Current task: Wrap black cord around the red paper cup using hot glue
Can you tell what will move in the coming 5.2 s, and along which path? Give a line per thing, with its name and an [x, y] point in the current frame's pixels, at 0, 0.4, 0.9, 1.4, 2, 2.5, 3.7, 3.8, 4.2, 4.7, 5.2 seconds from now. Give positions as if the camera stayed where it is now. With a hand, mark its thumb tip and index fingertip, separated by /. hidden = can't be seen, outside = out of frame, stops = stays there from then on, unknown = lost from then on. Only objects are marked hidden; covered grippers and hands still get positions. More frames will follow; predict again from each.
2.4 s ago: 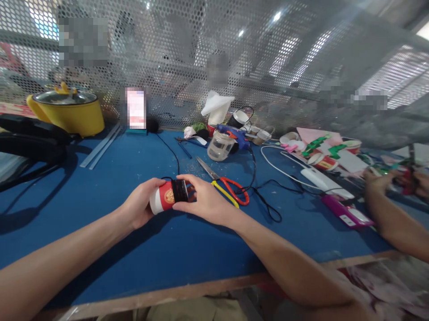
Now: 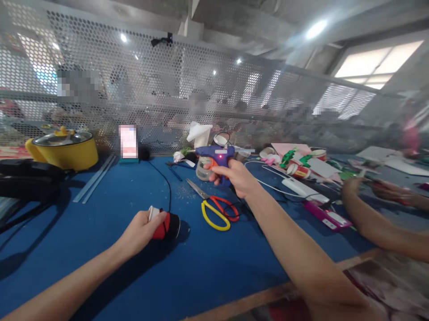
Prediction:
blue hot glue gun: [220, 156] [203, 201] [202, 216] [202, 222] [204, 221] [203, 222] [201, 210] [201, 210] [202, 211] [203, 218] [202, 227]
left hand: [167, 212]/[154, 226] [166, 210]/[158, 225] [166, 209]/[162, 224] [166, 208]/[161, 222] [166, 210]/[159, 225] stops
right hand: [211, 167]/[208, 166] [198, 215]/[204, 221] [199, 228]/[209, 239] [200, 233]/[205, 237] [201, 233]/[207, 239] [202, 232]/[207, 237] [199, 220]/[206, 230] [198, 219]/[206, 231] [199, 221]/[207, 231] [202, 229]/[209, 239] [201, 237]/[204, 240]

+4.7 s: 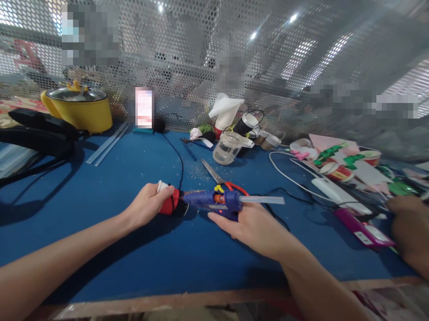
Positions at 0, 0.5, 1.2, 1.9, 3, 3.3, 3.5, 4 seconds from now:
blue hot glue gun: [217, 202] [213, 210] [214, 211] [218, 202] [216, 188] [218, 187] [218, 186] [222, 189]
left hand: [175, 187]/[163, 200] [174, 186]/[163, 199] [175, 186]/[164, 198] [175, 187]/[162, 200] [175, 190]/[160, 203] [177, 194]/[162, 209] [177, 196]/[162, 210] [176, 198]/[162, 210]
right hand: [213, 212]/[219, 223] [211, 220]/[212, 223] [212, 219]/[214, 222] [213, 214]/[219, 220] [210, 201]/[226, 218] [211, 202]/[221, 212] [213, 202]/[222, 211] [216, 203]/[225, 214]

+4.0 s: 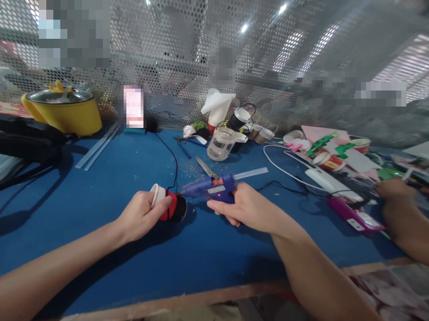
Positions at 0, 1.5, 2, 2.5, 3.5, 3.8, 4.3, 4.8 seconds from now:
red and white paper cup: [170, 206] [166, 203] [165, 203] [171, 206] [171, 210] [173, 214] stops
blue hot glue gun: [214, 188] [235, 132] [232, 131] [236, 132] stops
black cord: [176, 174] [176, 174] [176, 174] [176, 175] [176, 177] [176, 178] [174, 183] [173, 182]
left hand: [170, 199]/[155, 213] [166, 191]/[152, 205] [166, 191]/[151, 205] [171, 206]/[161, 222] [173, 195]/[166, 207] [177, 200]/[166, 213] [176, 206]/[163, 221] [173, 213]/[158, 230]
right hand: [210, 203]/[220, 213] [228, 136]/[228, 142] [240, 120]/[238, 138] unknown

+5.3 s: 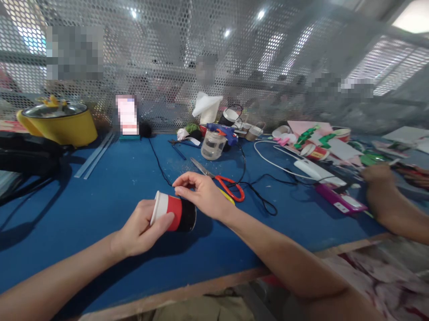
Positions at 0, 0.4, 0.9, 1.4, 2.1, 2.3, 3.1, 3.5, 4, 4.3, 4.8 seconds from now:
red and white paper cup: [174, 213] [174, 213] [174, 213] [159, 195] [160, 193] [156, 192] [169, 206] [169, 205] stops
black cord: [169, 185] [168, 186] [168, 187] [160, 173] [158, 171] [156, 168] [157, 180] [153, 180] [152, 180] [152, 174] [152, 173]
left hand: [171, 215]/[158, 232] [171, 215]/[158, 232] [170, 215]/[159, 233] [156, 181]/[155, 191] [158, 179]/[161, 191] [151, 169]/[162, 185] [168, 189]/[164, 211] [172, 197]/[164, 213] [171, 197]/[158, 212] [168, 195]/[155, 209] [167, 197]/[153, 211]
right hand: [177, 189]/[175, 187] [176, 191]/[174, 190] [175, 194]/[173, 191] [171, 196]/[170, 179] [170, 205]/[171, 180] [171, 208]/[168, 182] [184, 183]/[165, 185] [181, 193]/[163, 180] [182, 184]/[164, 183] [233, 121]/[235, 126] [220, 132]/[222, 138]

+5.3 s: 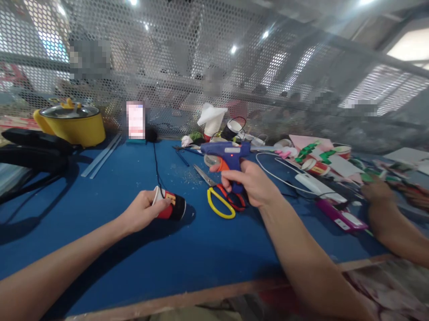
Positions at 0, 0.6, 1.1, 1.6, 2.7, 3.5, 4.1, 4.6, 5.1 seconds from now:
blue hot glue gun: [228, 154] [210, 195] [210, 199] [210, 200] [209, 193] [211, 195] [210, 194] [208, 192] [213, 193]
left hand: [171, 199]/[158, 211] [170, 198]/[159, 211] [171, 198]/[159, 211] [171, 198]/[157, 211] [172, 199]/[158, 212] [171, 198]/[158, 212] [171, 200]/[159, 213] [172, 208]/[163, 224] [170, 199]/[157, 212]
right hand: [221, 172]/[215, 170] [203, 207]/[210, 216] [205, 212]/[214, 223] [205, 212]/[219, 226] [203, 205]/[212, 217] [205, 209]/[216, 221] [205, 206]/[213, 218] [203, 205]/[214, 216] [207, 207]/[213, 217]

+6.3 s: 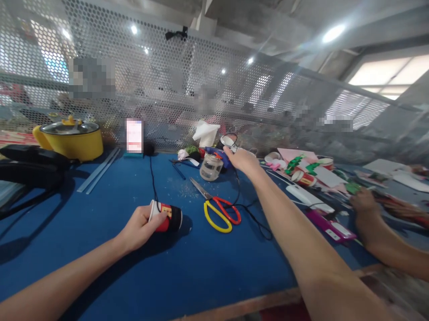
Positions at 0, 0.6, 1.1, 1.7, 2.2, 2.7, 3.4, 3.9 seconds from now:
red and white paper cup: [166, 218] [175, 228] [174, 229] [175, 232] [175, 231] [174, 231] [170, 209] [173, 212]
black cord: [154, 189] [165, 192] [185, 197] [179, 195] [174, 200] [170, 203] [161, 187] [163, 188]
left hand: [167, 212]/[154, 227] [175, 231]/[167, 248] [176, 223]/[169, 237] [175, 234]/[161, 251] [174, 235]/[161, 254] [174, 231]/[159, 251] [174, 211]/[172, 215] [177, 194]/[178, 210]
right hand: [222, 147]/[223, 159] [163, 202]/[163, 203] [183, 184]/[184, 191] [176, 195]/[179, 202] [171, 205]/[176, 212] [169, 210]/[175, 217] [183, 202]/[178, 203] [188, 196]/[177, 200]

